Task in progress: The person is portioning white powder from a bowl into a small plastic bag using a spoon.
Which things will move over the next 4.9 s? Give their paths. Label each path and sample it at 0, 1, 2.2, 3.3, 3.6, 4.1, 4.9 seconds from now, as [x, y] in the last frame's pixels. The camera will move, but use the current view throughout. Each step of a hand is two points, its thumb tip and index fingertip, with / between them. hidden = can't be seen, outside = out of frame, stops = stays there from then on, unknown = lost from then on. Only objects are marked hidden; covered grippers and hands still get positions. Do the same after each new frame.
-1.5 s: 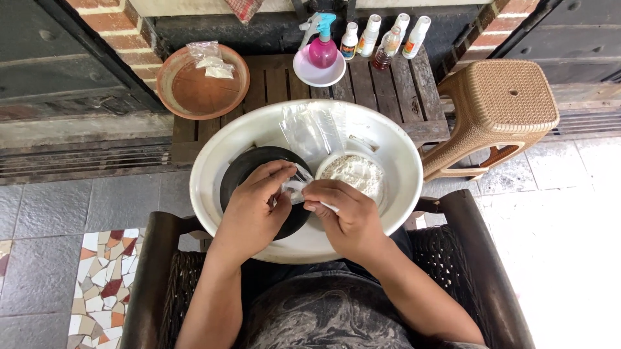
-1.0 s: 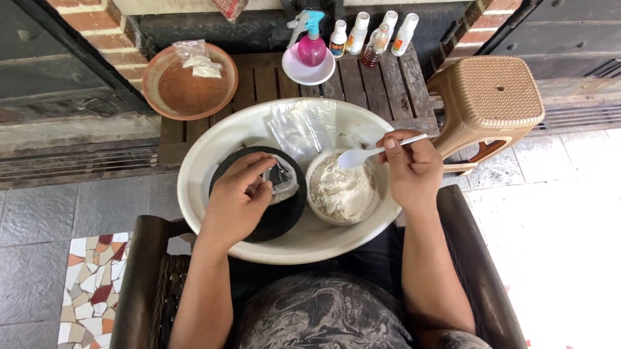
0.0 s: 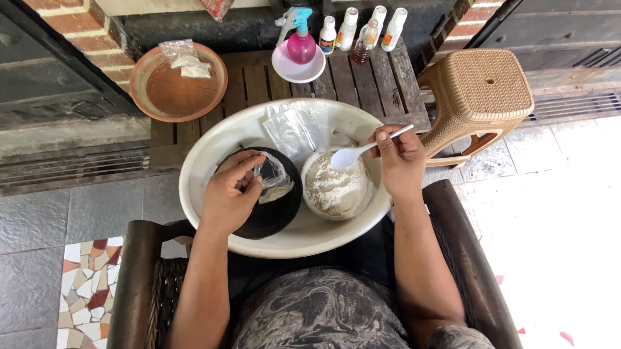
white plastic spoon: [369, 146] [362, 146] [356, 148] [352, 145] [363, 145] [363, 145] [354, 148]
small clear plastic bag: [274, 178] [274, 177] [276, 177] [297, 171] [294, 171] [294, 175] [292, 168]
left hand: [255, 180]/[265, 160] [257, 177]/[265, 159] [261, 180]/[269, 161] [286, 177]/[291, 159] [284, 178]/[288, 159] [287, 182]/[291, 160] [285, 176]/[286, 156]
right hand: [383, 131]/[378, 133] [374, 131]/[370, 134] [361, 138]/[358, 139] [358, 134]/[355, 135] [362, 137]/[356, 138] [366, 137]/[361, 140] [361, 136]/[358, 134]

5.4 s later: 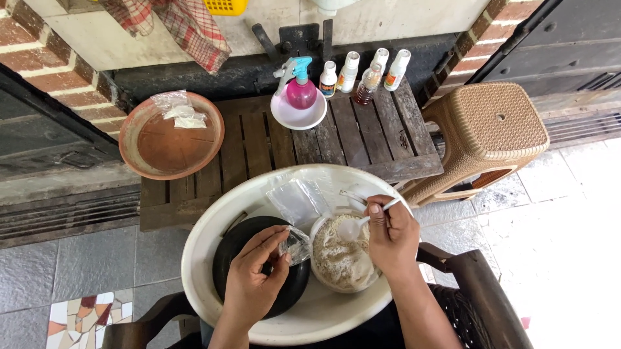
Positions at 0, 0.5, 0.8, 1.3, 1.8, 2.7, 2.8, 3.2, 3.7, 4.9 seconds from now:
white plastic spoon: [367, 219] [366, 218] [365, 217] [365, 217] [363, 218] [378, 217] [382, 215] [385, 215] [375, 217] [375, 217]
right hand: [375, 205]/[369, 202] [374, 205]/[368, 201] [369, 206]/[364, 202] [371, 205]/[365, 202] [369, 207]/[364, 202] [391, 201]/[384, 200] [395, 199]/[387, 200] [406, 196]/[395, 198] [386, 201]/[382, 202] [385, 202]/[380, 202]

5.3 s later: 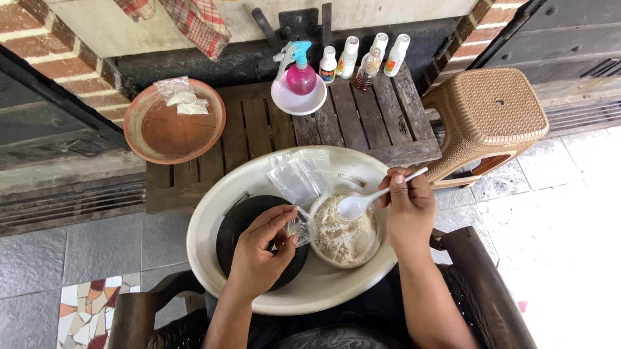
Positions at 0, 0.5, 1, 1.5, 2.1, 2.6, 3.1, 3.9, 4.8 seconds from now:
white plastic spoon: [378, 194] [331, 215] [358, 206] [349, 200] [344, 198] [360, 194] [356, 195] [365, 196] [369, 200]
right hand: [399, 175]/[389, 177] [340, 204]/[334, 209] [370, 202]/[363, 198] [355, 192]/[347, 192] [352, 191]/[344, 194] [364, 187]/[358, 190] [365, 187]/[358, 189] [372, 183]/[368, 184] [374, 188]/[370, 184]

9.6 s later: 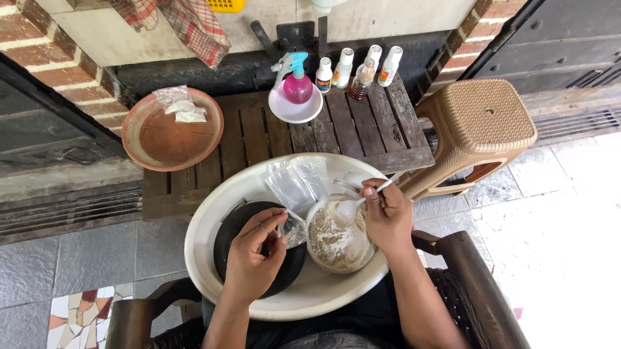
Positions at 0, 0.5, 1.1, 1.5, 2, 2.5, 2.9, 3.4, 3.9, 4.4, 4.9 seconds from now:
white plastic spoon: [362, 200] [362, 200] [360, 198] [355, 203] [365, 197] [363, 197] [369, 199] [361, 201] [325, 221] [348, 203] [356, 202]
right hand: [368, 189]/[364, 187] [370, 189]/[366, 187] [367, 187]/[362, 189] [360, 193]/[355, 193] [372, 187]/[367, 187] [370, 187]/[365, 190] [378, 184]/[374, 185] [378, 185]/[370, 183] [335, 223]/[326, 223] [351, 201]/[346, 200] [360, 196]/[354, 197]

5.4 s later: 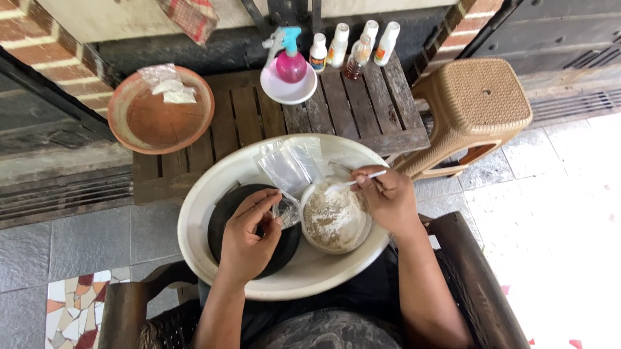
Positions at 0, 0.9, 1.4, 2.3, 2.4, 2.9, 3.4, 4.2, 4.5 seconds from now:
white plastic spoon: [353, 182] [354, 185] [350, 187] [354, 182] [356, 182] [368, 180] [310, 204] [335, 194] [343, 188]
right hand: [358, 175]/[351, 176] [360, 176]/[355, 171] [354, 178]/[348, 170] [358, 172]/[357, 167] [360, 171]/[359, 165] [384, 162]/[376, 158] [308, 202]/[306, 196] [335, 192]/[327, 188] [350, 186]/[341, 183]

